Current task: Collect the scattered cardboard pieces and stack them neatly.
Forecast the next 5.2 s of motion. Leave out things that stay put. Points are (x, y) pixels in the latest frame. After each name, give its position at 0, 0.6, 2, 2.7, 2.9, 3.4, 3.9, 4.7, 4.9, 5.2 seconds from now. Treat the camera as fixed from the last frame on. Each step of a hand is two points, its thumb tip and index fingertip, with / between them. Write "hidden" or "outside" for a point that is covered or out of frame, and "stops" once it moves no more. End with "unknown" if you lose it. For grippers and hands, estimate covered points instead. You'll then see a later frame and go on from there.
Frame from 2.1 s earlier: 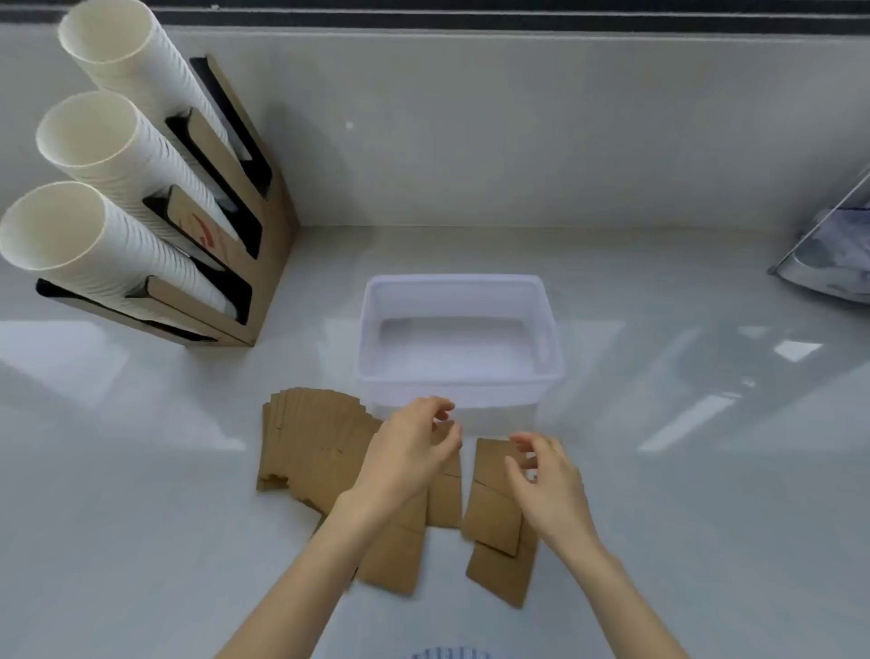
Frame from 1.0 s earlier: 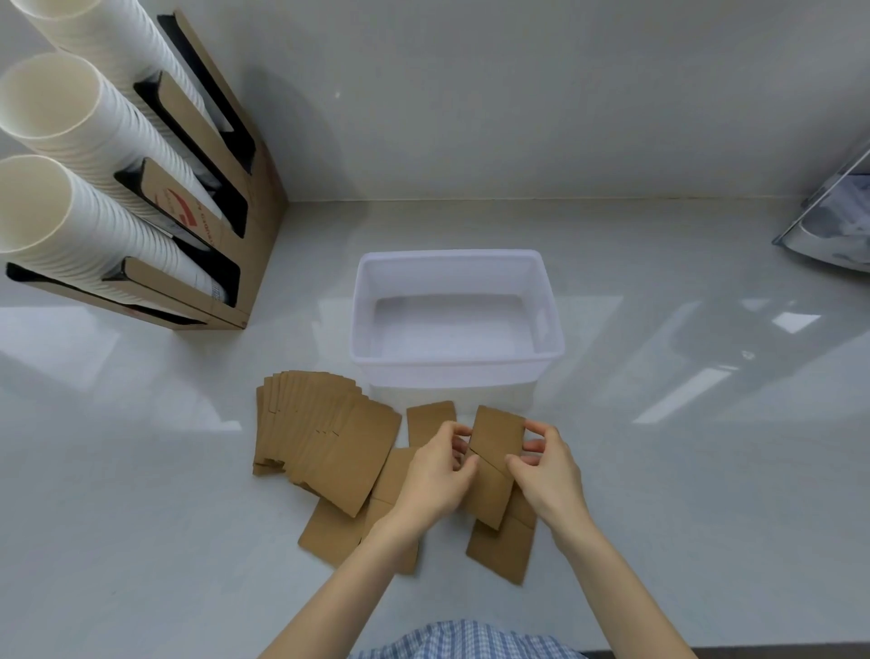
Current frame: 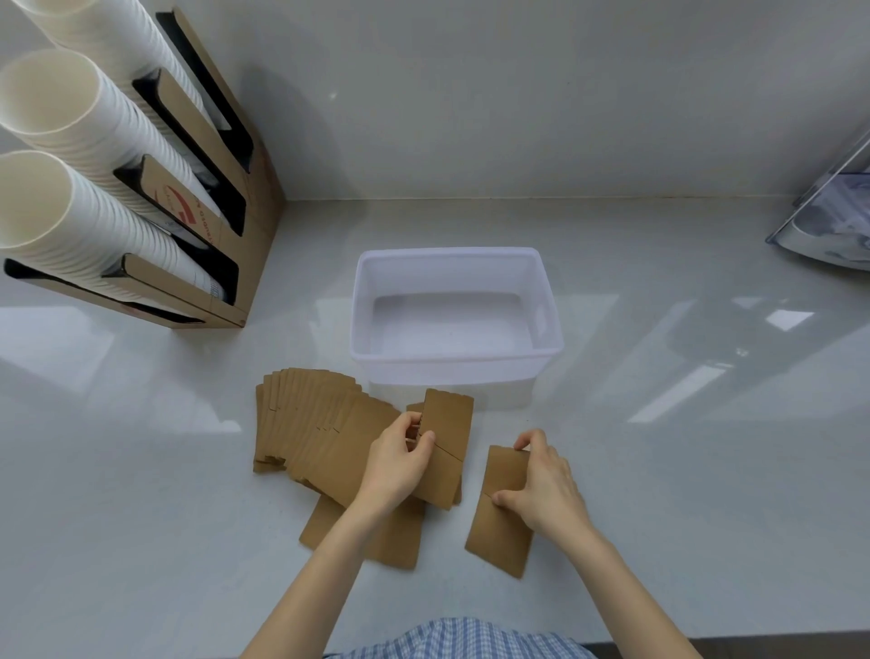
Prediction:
brown cardboard sleeve: (503, 510) (467, 463) (368, 436) (387, 426) hidden hidden hidden hidden hidden hidden
brown cardboard sleeve: (415, 409) (415, 409) (437, 455) (426, 444) (416, 444) (379, 434) (351, 430) (368, 434) (378, 441) (388, 425)
brown cardboard sleeve: (398, 531) (398, 531) (398, 531) (398, 531) (398, 531) (398, 531) (385, 510) (451, 492) (447, 475) (420, 449)
left hand: (430, 422)/(428, 408) (439, 436)/(452, 438) (364, 418)/(360, 400) (396, 422)/(407, 408) (395, 414)/(411, 412) (372, 407)/(378, 398) (341, 405)/(345, 392) (361, 406)/(361, 392) (370, 412)/(378, 399) (390, 414)/(403, 410)
right hand: (495, 487)/(511, 447) (478, 420)/(481, 401) (445, 432)/(448, 396) (444, 398)/(449, 379) (432, 401)/(443, 385) (426, 416)/(427, 405) (402, 480)/(415, 439) (464, 420)/(445, 422) (468, 403)/(445, 405) (455, 381)/(448, 374)

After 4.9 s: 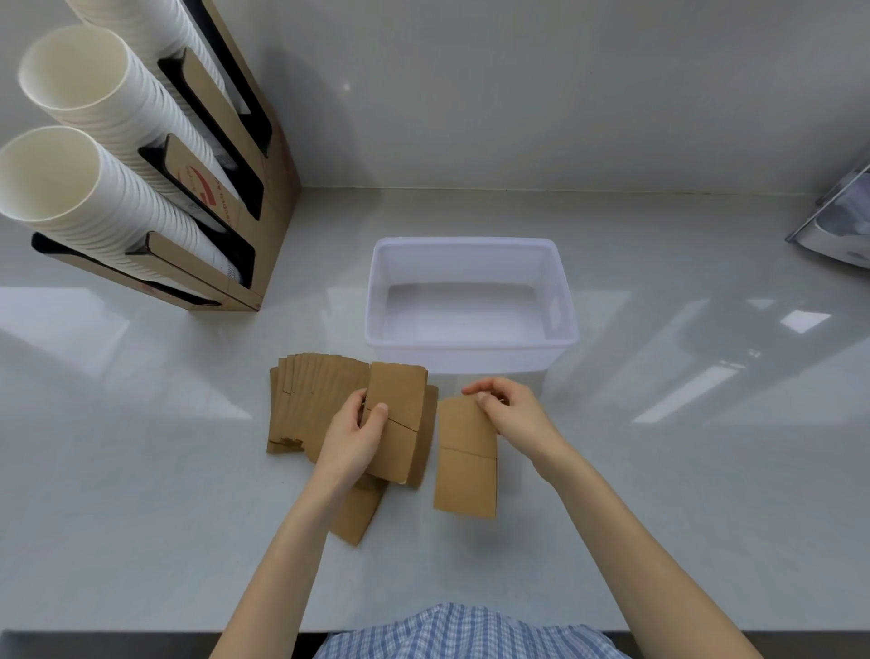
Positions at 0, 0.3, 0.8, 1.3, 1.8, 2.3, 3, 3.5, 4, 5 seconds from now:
brown cardboard sleeve: (396, 423) (406, 407) hidden hidden hidden hidden hidden hidden hidden hidden
brown cardboard sleeve: (468, 455) (443, 427) (433, 429) (438, 433) (444, 453) (438, 480) (413, 450) (394, 443) (371, 432) (305, 399)
stack of brown cardboard sleeves: (317, 402) (317, 402) (317, 402) (317, 402) (317, 402) (317, 402) (317, 402) (254, 446) (255, 425) (202, 379)
left hand: (384, 397)/(392, 385) (404, 400)/(417, 396) (437, 408)/(432, 393) (427, 407)/(430, 385) (343, 434)/(346, 423) (354, 499)/(315, 483) (357, 486)/(313, 474) (316, 424)/(245, 417) (318, 398)/(272, 403) (332, 401)/(298, 391)
right hand: (481, 392)/(459, 393) (469, 369)/(463, 362) (457, 377)/(468, 366) (442, 403)/(452, 386) (456, 414)/(461, 401) (455, 436)/(459, 423) (434, 415)/(447, 408) (419, 408)/(440, 403) (402, 400)/(436, 391) (333, 379)/(362, 378)

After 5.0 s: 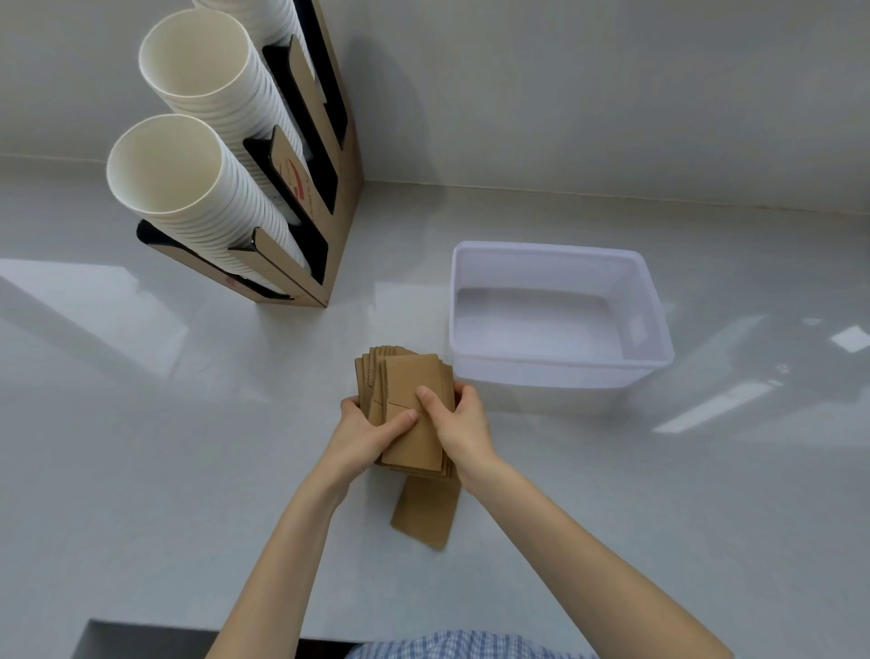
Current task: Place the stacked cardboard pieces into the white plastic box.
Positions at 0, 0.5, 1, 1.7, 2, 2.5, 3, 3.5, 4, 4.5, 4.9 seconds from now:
brown cardboard sleeve: (413, 412) (412, 410) (510, 447) (553, 455) (543, 465) (505, 443) (380, 428) (379, 424) (439, 430) (439, 426) hidden
brown cardboard sleeve: (428, 503) (428, 503) (428, 503) (428, 503) (428, 503) (428, 503) (428, 503) (448, 480) (535, 441) (511, 449) (510, 476)
stack of brown cardboard sleeves: (404, 410) (406, 398) (523, 417) (564, 422) (554, 433) (512, 415) (373, 407) (372, 403) (443, 416) (471, 429) (486, 440)
left hand: (416, 408)/(373, 394) (418, 412)/(378, 376) (525, 473)/(491, 401) (586, 481)/(535, 401) (571, 487)/(553, 410) (529, 466)/(495, 409) (406, 437)/(397, 415) (411, 426)/(395, 403) (478, 442)/(453, 412) (506, 469)/(474, 412) (513, 482)/(497, 432)
right hand: (417, 386)/(438, 384) (413, 395)/(423, 361) (513, 458)/(516, 394) (544, 472)/(555, 395) (539, 476)/(545, 398) (513, 453)/(509, 388) (443, 465)/(458, 413) (462, 456)/(465, 418) (523, 391)/(515, 370) (492, 398)/(492, 382) (465, 455)/(478, 386)

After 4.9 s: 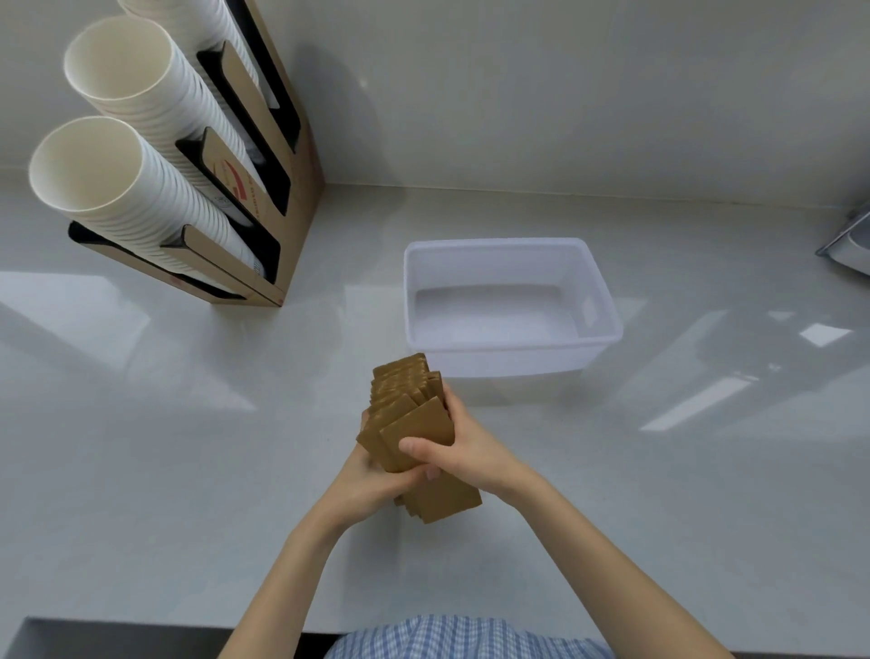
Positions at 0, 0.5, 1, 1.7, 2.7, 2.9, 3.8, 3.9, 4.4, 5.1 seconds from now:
stack of brown cardboard sleeves: (411, 425) (437, 419) (480, 420) (463, 423) (473, 428) (472, 424) (483, 347) (490, 338) (516, 296) (451, 301)
left hand: (443, 467)/(432, 421) (445, 474)/(433, 378) (471, 448)/(475, 362) (460, 453)/(455, 404) (468, 456)/(455, 407) (461, 454)/(455, 395) (468, 373)/(446, 337) (478, 366)/(453, 337) (432, 305)/(425, 297) (410, 306)/(415, 282)
right hand: (395, 442)/(417, 377) (429, 456)/(475, 345) (469, 459)/(487, 372) (469, 458)/(510, 382) (482, 462)/(505, 393) (479, 461)/(501, 400) (493, 363)/(487, 332) (478, 358)/(470, 333) (512, 296)/(500, 280) (446, 293)/(451, 298)

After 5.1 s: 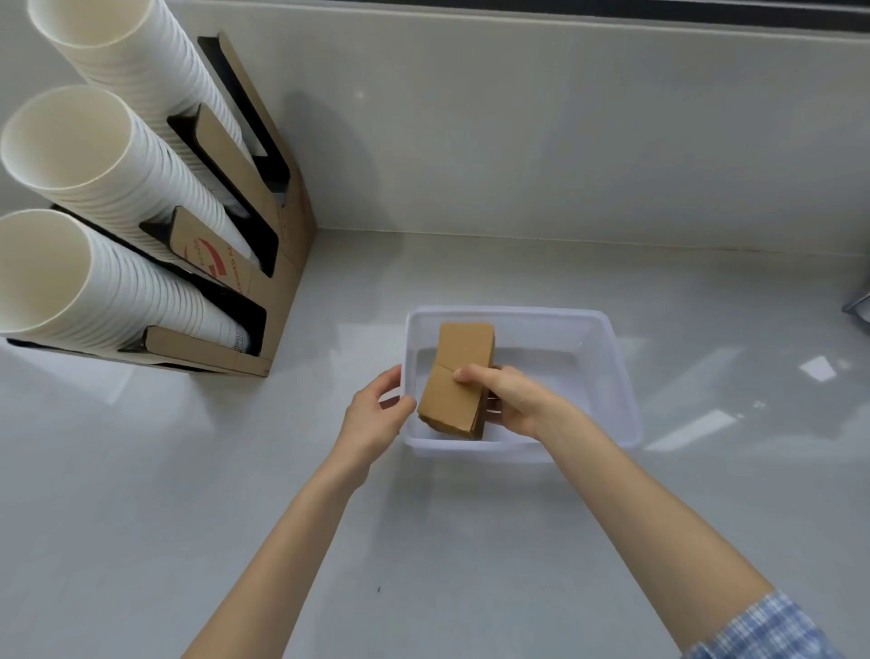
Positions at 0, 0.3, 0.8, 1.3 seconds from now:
stack of brown cardboard sleeves: (457, 379) (438, 378) stops
left hand: (412, 394)/(417, 361) (406, 390)/(409, 359) (406, 395)/(410, 360) (421, 382)/(396, 349)
right hand: (452, 373)/(457, 374) (430, 373)/(439, 376) (424, 343)/(436, 363) (443, 369)/(469, 349)

